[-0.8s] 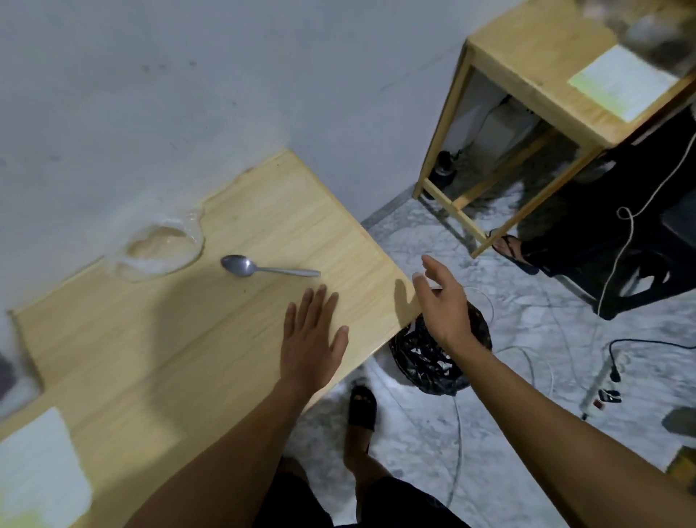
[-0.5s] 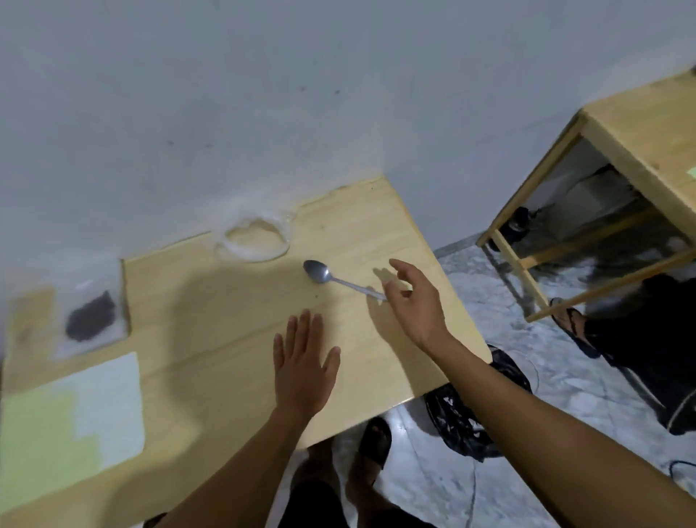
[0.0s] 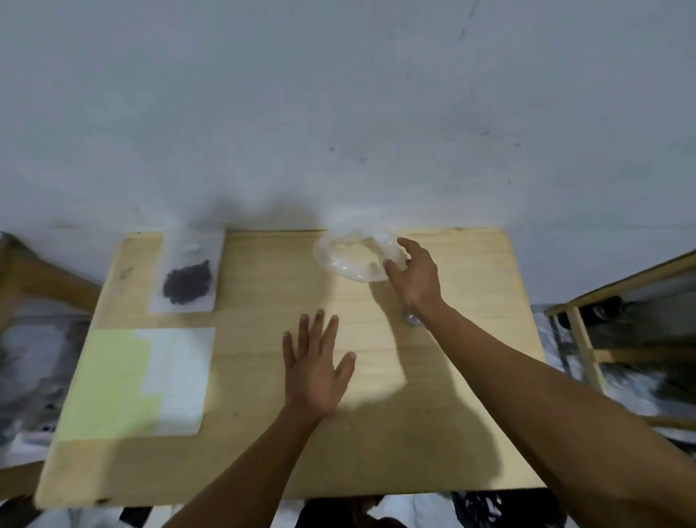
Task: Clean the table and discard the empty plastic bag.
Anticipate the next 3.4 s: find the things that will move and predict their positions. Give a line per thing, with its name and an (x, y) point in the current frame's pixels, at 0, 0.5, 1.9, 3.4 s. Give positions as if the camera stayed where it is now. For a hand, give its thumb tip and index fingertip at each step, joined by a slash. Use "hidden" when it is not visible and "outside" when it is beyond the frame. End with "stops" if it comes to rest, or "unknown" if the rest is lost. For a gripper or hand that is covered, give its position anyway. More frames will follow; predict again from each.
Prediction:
clear empty plastic bag: (359, 254) (383, 247) outside (515, 527)
left hand: (349, 355)/(331, 321) (353, 335)/(340, 300) (501, 489)/(488, 431) (325, 378)/(314, 339)
right hand: (387, 262)/(400, 242) (429, 247)/(426, 239) outside (430, 348)/(432, 342)

